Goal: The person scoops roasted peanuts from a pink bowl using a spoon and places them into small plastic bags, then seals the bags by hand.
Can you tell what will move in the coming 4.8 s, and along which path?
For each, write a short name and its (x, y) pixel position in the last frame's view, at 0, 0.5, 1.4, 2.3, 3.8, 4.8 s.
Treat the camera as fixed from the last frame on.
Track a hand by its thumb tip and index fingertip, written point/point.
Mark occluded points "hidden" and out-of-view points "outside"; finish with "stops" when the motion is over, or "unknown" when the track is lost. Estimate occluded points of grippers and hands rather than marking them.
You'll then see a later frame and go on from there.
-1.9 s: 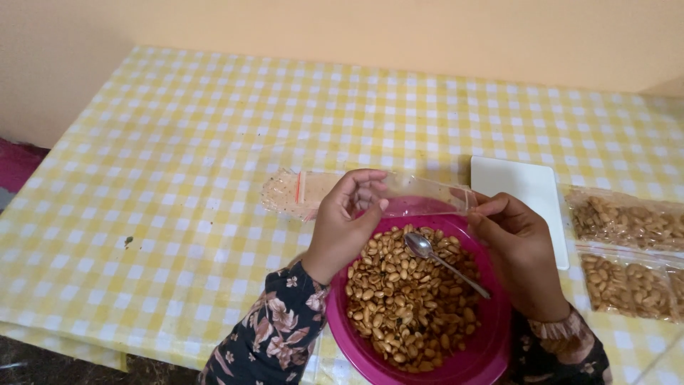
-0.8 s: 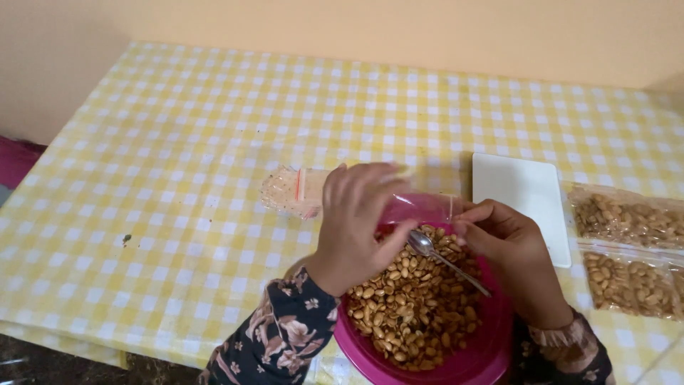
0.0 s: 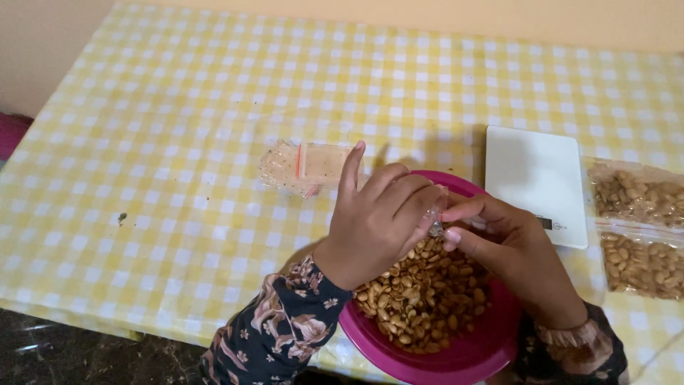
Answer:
small clear zip bag: (434, 220) (406, 190) (403, 191) (401, 185) stops
small metal spoon: (454, 241) (449, 237) (445, 211) (437, 211) (458, 224) (453, 226)
left hand: (435, 201)/(436, 193) (427, 208)/(420, 159) (420, 208)/(414, 170) (405, 190)/(401, 155) (409, 194)/(405, 157) (410, 199)/(405, 158)
right hand: (447, 234)/(439, 221) (476, 264)/(476, 258) (462, 204)/(459, 204) (455, 210)/(450, 214) (474, 228)/(476, 220) (477, 227)/(467, 221)

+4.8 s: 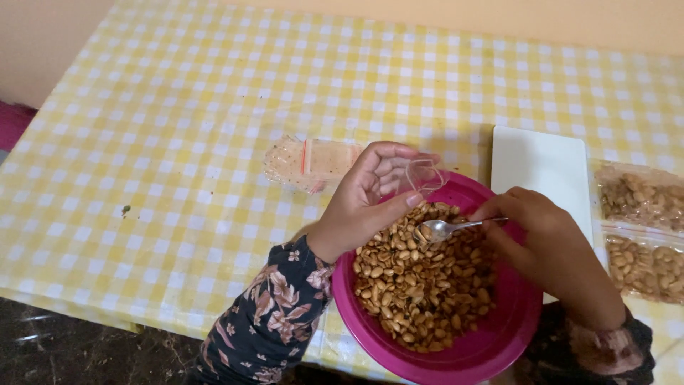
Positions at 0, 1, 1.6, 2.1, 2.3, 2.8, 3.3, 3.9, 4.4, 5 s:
small clear zip bag: (415, 182) (426, 210) (415, 196) (405, 184) (407, 189) (409, 213) (432, 216) (429, 215) stops
small metal spoon: (462, 226) (485, 190) (506, 186) (501, 195) (499, 195) (501, 212) (518, 265) (474, 264) (465, 255) (449, 252)
left hand: (421, 197)/(417, 156) (433, 218)/(434, 178) (417, 192)/(415, 154) (407, 180)/(400, 147) (411, 185)/(405, 149) (411, 209)/(405, 173) (431, 216)/(439, 183) (428, 213)/(436, 185) stops
right hand: (485, 227)/(475, 220) (512, 195)/(524, 205) (528, 192)/(529, 191) (525, 197)/(531, 196) (521, 200)/(525, 199) (525, 214)/(532, 211) (551, 287)/(553, 282) (505, 303)/(493, 267) (511, 276)/(478, 251) (488, 250)/(460, 236)

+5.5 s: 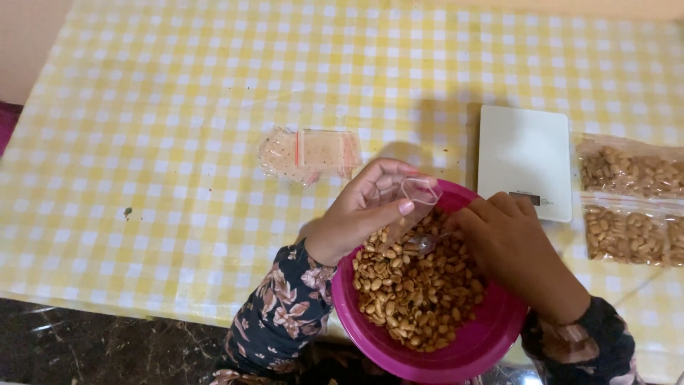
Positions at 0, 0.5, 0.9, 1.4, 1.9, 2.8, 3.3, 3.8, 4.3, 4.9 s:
small clear zip bag: (410, 205) (415, 204) (424, 207) (421, 206) (394, 187) (407, 197) stops
small metal spoon: (442, 236) (473, 237) (480, 200) (480, 199) (466, 211) (457, 215) (452, 218) (441, 227) (439, 224) (429, 223)
left hand: (412, 203)/(419, 175) (412, 207)/(416, 173) (421, 225)/(421, 179) (418, 220)/(418, 179) (390, 184)/(397, 161) (404, 200)/(410, 167) stops
right hand: (467, 234)/(457, 231) (497, 238)/(490, 237) (491, 203)/(504, 204) (501, 215)/(511, 215) (482, 241)/(478, 212) (466, 245)/(446, 225) (478, 228)/(465, 220) (475, 241)/(457, 228) (477, 236)/(453, 221) (455, 227)/(444, 224)

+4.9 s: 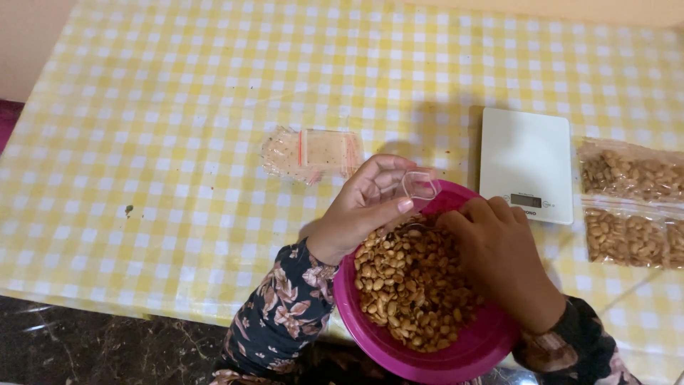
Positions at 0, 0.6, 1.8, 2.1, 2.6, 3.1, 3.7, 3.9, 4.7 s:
small clear zip bag: (413, 199) (413, 199) (419, 205) (399, 191) (404, 193) stops
small metal spoon: (432, 225) (437, 225) (472, 206) (468, 212) (437, 219) (431, 221) (437, 227) (438, 225) (431, 228)
left hand: (412, 201)/(414, 167) (412, 201)/(415, 167) (420, 221)/(422, 179) (396, 191)/(400, 161) (401, 195)/(405, 160) stops
right hand: (458, 229)/(447, 225) (466, 225)/(456, 223) (479, 218)/(499, 220) (473, 204)/(482, 221) (460, 217)/(457, 220) (451, 211)/(447, 220) (451, 221)/(455, 225) (458, 219)/(453, 223) (458, 224)/(446, 227)

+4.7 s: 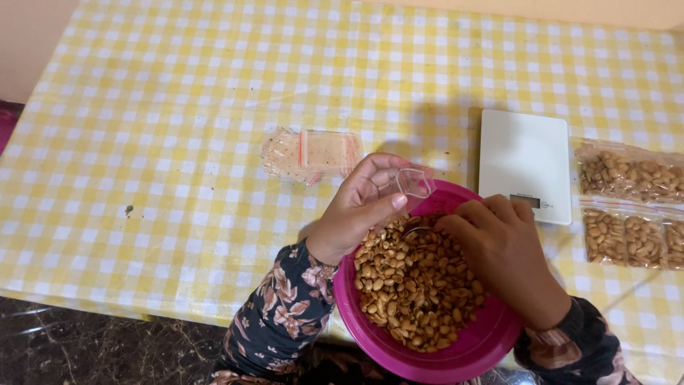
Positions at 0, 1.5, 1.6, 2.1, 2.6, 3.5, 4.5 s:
small clear zip bag: (407, 196) (407, 196) (407, 196) (408, 196) (408, 197) (409, 199) (386, 185)
small metal spoon: (431, 228) (438, 219) (438, 218) (436, 226) (435, 229) (482, 239) (449, 222)
left hand: (405, 197)/(408, 164) (404, 196)/(409, 168) (404, 196)/(409, 169) (406, 199)/(410, 163) (406, 199)/(410, 164) (407, 203)/(409, 168) (383, 180)/(387, 154)
right hand: (457, 224)/(445, 228) (466, 218)/(450, 217) (467, 217)/(451, 216) (452, 224)/(452, 226) (440, 232)/(447, 226) (498, 251)/(493, 238) (456, 221)/(461, 232)

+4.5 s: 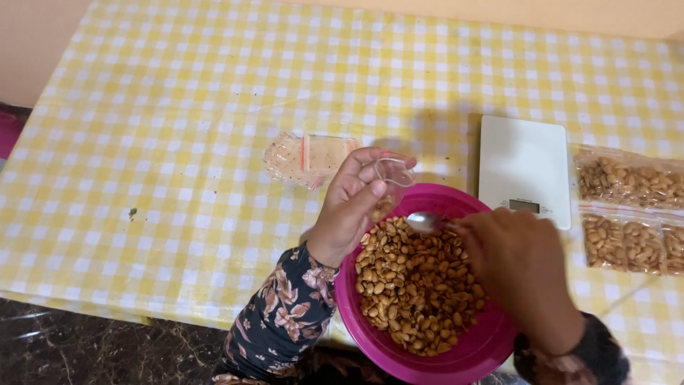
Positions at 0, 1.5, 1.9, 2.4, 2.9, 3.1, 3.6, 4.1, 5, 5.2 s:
small clear zip bag: (388, 188) (392, 190) (394, 190) (409, 199) (414, 204) (399, 194) stops
small metal spoon: (450, 225) (437, 233) (430, 241) (487, 225) (464, 196) (501, 191) (424, 220) (425, 228) (417, 232) (417, 234)
left hand: (385, 183)/(388, 157) (389, 186)/(394, 159) (390, 188)/(394, 160) (409, 205)/(411, 170) (414, 209)/(415, 178) (397, 192)/(398, 166) (391, 188)/(396, 161) stops
right hand: (456, 224)/(462, 235) (454, 236)/(453, 237) (444, 242)/(442, 248) (514, 236)/(508, 229) (481, 218)/(489, 201) (526, 205)/(523, 199) (443, 229)/(442, 233) (431, 232)/(433, 226) (425, 232)/(422, 229) (424, 233)/(419, 232)

